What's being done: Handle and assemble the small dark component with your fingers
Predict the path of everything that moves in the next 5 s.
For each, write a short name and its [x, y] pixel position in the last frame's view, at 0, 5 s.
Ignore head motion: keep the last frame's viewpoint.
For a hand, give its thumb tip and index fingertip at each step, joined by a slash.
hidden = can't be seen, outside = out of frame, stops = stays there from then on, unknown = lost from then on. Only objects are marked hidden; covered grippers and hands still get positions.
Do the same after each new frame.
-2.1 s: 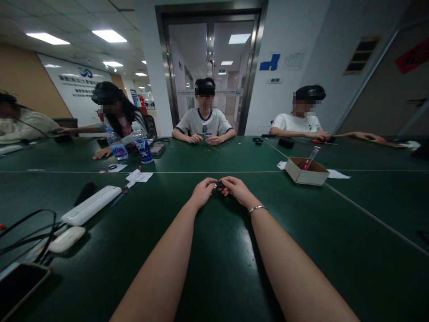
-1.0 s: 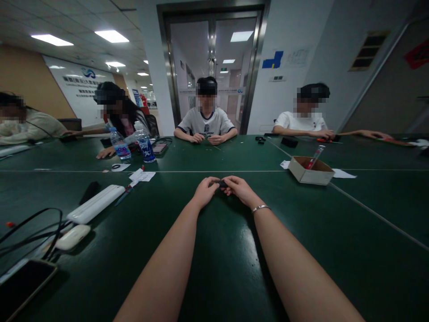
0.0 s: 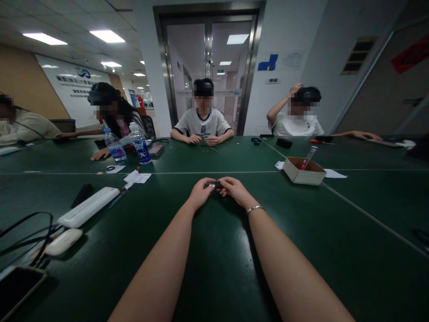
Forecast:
right hand: [217, 180]/[218, 183] [214, 190]/[213, 187]

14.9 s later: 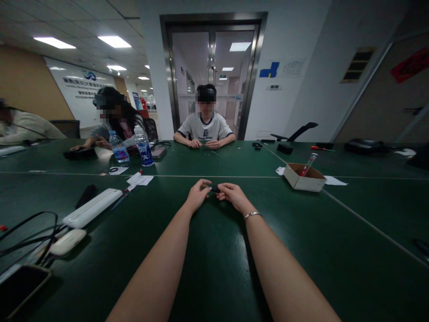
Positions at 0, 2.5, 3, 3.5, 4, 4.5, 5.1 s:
small black and silver component: [214, 188] hidden [194, 200] [214, 188] [213, 182] stops

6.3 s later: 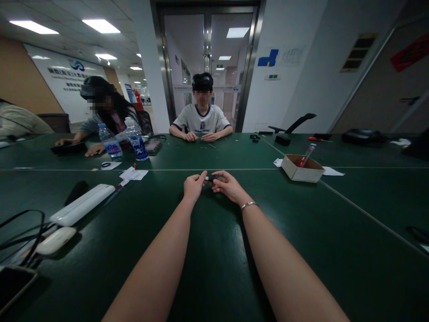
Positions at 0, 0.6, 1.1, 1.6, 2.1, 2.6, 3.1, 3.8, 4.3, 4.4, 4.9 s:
left hand: [206, 172]/[206, 184] [205, 172]/[205, 186] [206, 173]/[206, 184] [207, 175]/[208, 175] stops

